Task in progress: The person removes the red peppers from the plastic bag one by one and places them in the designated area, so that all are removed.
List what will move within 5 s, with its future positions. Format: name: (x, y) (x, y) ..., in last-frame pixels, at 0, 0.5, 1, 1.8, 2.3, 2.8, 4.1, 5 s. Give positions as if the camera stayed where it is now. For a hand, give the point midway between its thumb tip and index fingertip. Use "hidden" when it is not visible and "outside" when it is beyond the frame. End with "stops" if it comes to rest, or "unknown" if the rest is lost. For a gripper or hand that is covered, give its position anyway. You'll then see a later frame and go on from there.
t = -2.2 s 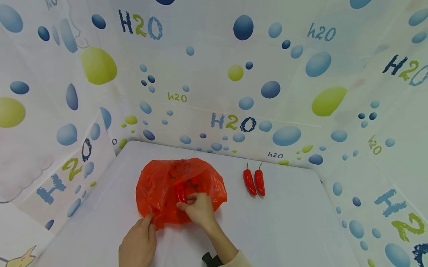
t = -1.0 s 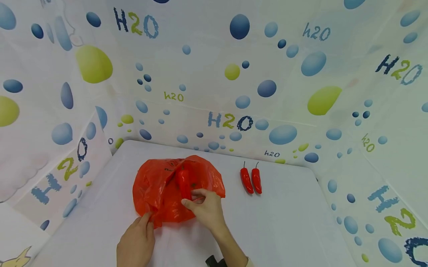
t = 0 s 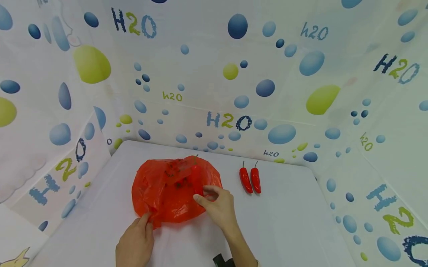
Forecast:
red chili pepper: (197, 180) (209, 176) (220, 173) (232, 171) (240, 171) (250, 172) (263, 174) (260, 179)
right hand: (193, 191) (205, 186) (215, 182) (227, 180) (235, 180) (245, 181) (258, 183) (258, 188)

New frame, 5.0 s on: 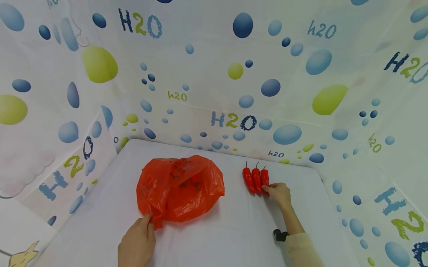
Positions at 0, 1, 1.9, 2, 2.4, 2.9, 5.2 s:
right hand: (262, 188) (256, 170) (223, 167) (220, 167) (199, 176) (177, 186) (160, 196)

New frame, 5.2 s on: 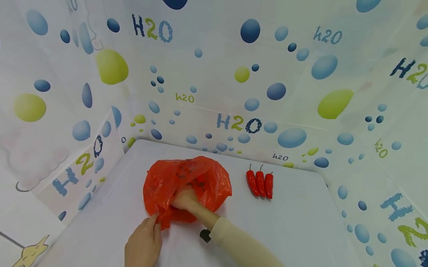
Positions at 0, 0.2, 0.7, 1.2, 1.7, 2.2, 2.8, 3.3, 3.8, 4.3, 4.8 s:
red chili pepper: hidden hidden hidden (181, 191) (184, 191) (187, 189) (194, 190) (199, 191) (209, 189) (221, 187) (232, 183)
right hand: (165, 196) (166, 194) (170, 190) (175, 192) (178, 194) (182, 193) (188, 194) (193, 195) (203, 191) (216, 186) (226, 183)

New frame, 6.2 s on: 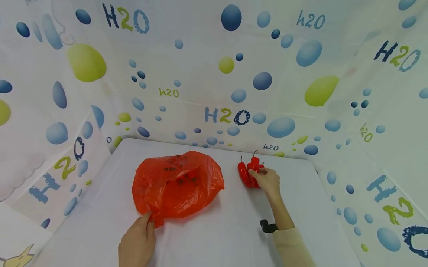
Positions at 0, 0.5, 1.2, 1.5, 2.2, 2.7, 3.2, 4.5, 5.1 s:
red chili pepper: (254, 171) (260, 172) (266, 173) (267, 174) stops
right hand: (250, 170) (256, 172) (262, 174) (263, 175) (264, 177) (265, 177) (262, 167) (207, 166) (184, 179)

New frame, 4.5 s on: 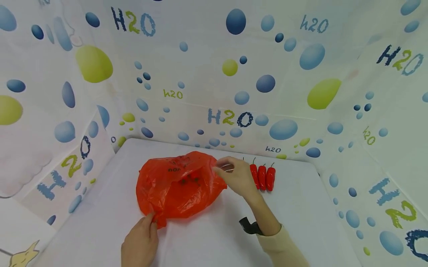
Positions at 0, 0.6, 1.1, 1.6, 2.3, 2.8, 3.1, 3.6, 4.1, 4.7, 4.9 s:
right hand: (210, 166) (187, 178) (184, 179) (181, 175) (176, 171) (180, 167) unknown

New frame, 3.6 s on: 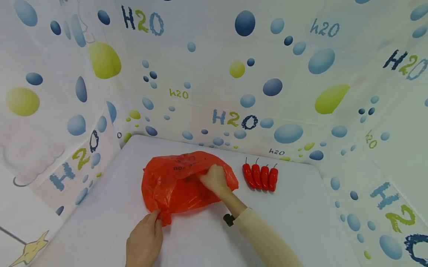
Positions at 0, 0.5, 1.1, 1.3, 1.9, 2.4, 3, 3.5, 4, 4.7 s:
red chili pepper: (199, 175) (202, 176) (204, 179) (206, 179) (211, 182) (219, 184) (241, 181) (256, 184) (261, 187) (270, 193)
right hand: (197, 176) (199, 179) (202, 182) (204, 184) (209, 187) (217, 191) (239, 189) (253, 191) (259, 194) (268, 201)

